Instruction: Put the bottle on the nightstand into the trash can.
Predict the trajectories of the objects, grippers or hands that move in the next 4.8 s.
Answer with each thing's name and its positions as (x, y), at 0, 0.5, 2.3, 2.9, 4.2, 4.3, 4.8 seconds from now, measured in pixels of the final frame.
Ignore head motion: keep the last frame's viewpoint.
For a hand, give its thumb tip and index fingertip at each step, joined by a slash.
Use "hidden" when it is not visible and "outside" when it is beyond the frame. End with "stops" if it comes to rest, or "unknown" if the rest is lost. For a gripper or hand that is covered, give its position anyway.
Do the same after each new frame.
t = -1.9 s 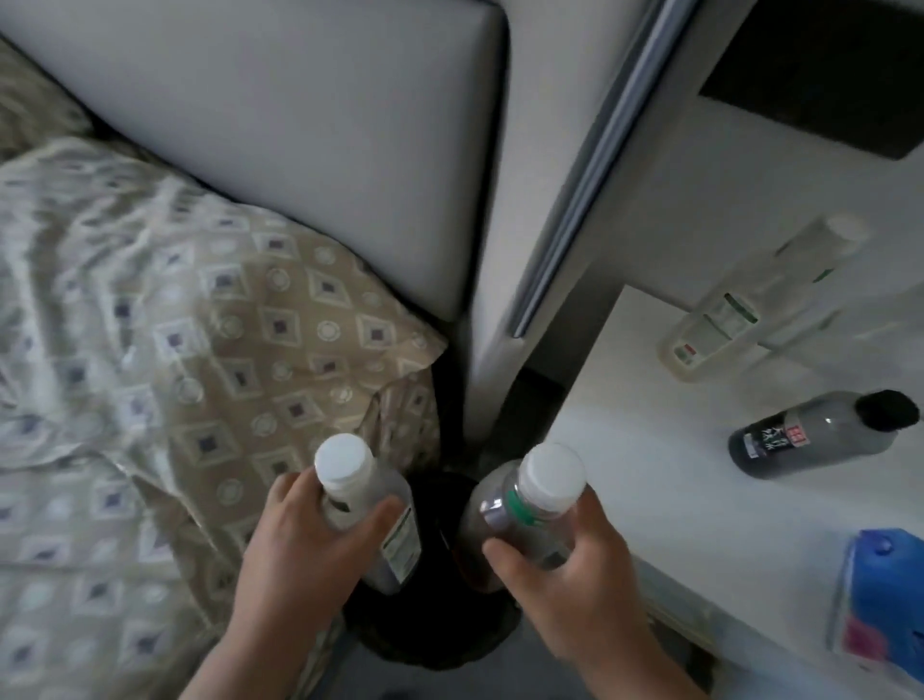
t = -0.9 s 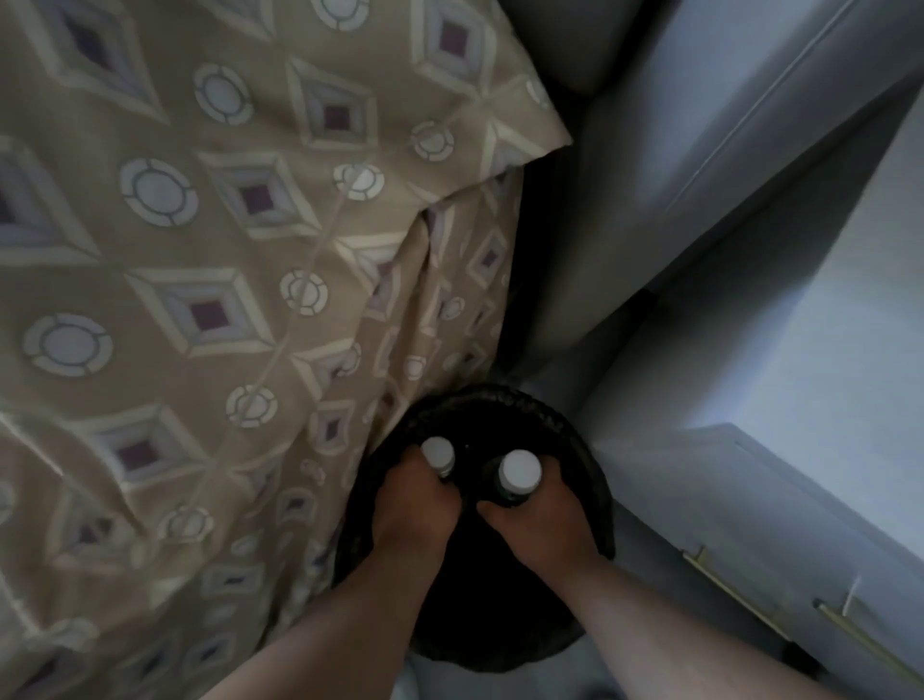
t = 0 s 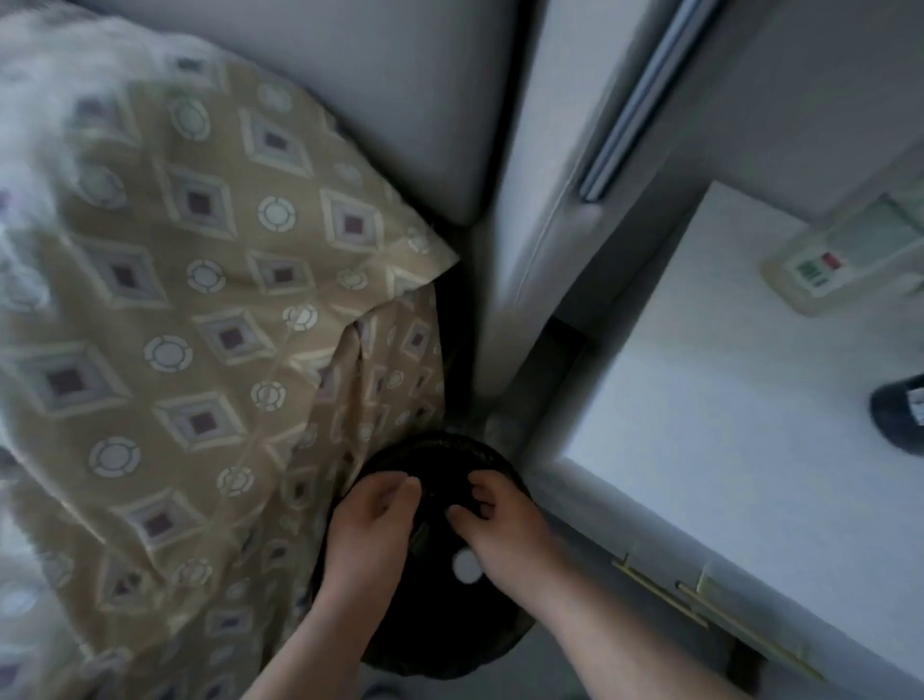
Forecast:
clear bottle with white and green label: (852, 253) (852, 253) (347, 513) (367, 513) (377, 533) stops
dark bottle with black cap: (901, 414) (901, 414) (581, 502) (479, 491) hidden hidden hidden
left hand: (410, 479)/(416, 477) (636, 325)/(683, 339) (395, 545)/(306, 479) (388, 536)/(349, 510) (782, 461)/(679, 364) (870, 431)/(746, 328) (819, 485)/(724, 349)
right hand: (446, 500)/(459, 467) (903, 486)/(897, 436) (664, 546)/(718, 464) (439, 500)/(462, 466) (835, 370)/(767, 376) outside outside

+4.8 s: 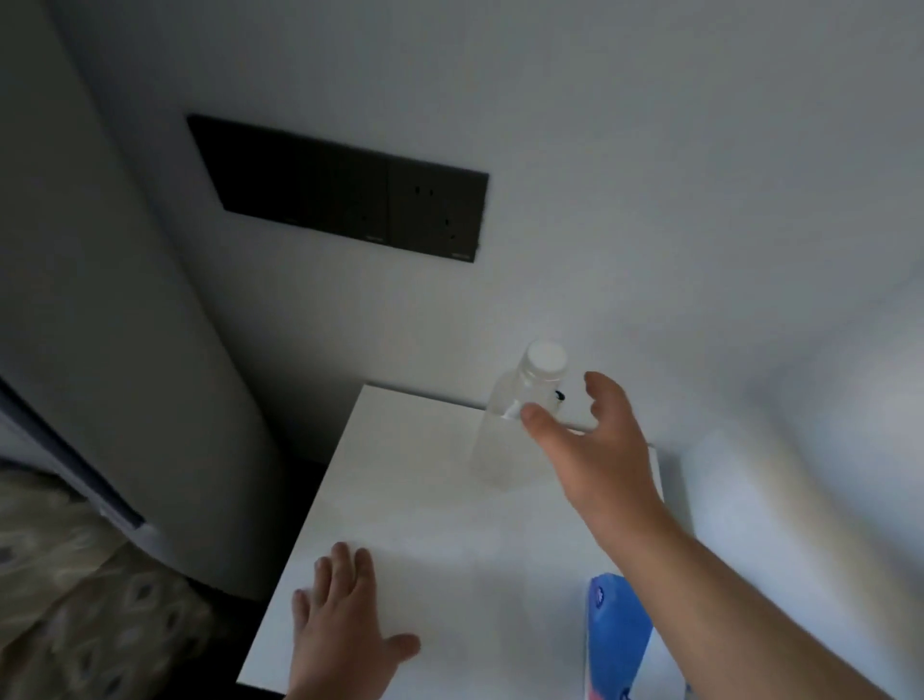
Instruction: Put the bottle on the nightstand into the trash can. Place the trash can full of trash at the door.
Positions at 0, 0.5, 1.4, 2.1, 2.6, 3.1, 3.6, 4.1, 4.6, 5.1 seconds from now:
large clear bottle with white cap: (517, 419) (504, 412) outside outside outside stops
left hand: (420, 621)/(354, 532) (415, 619)/(355, 532) outside outside outside outside unknown
right hand: (526, 405)/(574, 373) (512, 388)/(523, 384) outside outside outside outside outside unknown

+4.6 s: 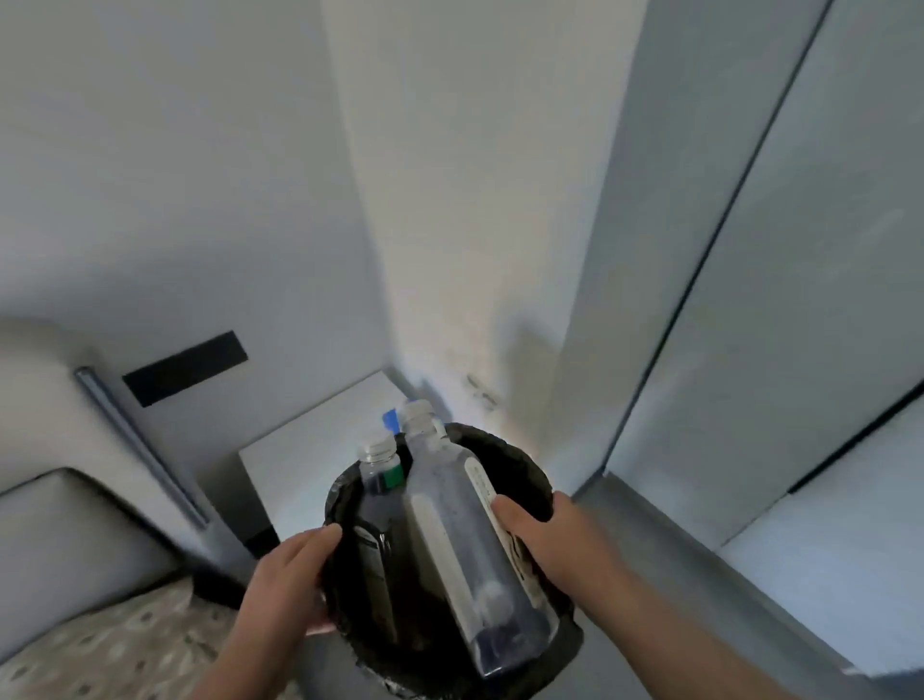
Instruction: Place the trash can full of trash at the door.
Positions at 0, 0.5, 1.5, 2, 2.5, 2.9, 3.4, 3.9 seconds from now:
round trash can with black liner: (450, 566) outside outside outside outside outside outside outside
left hand: (340, 531)/(352, 542) outside outside outside outside outside outside outside
right hand: (489, 493)/(524, 496) outside unknown

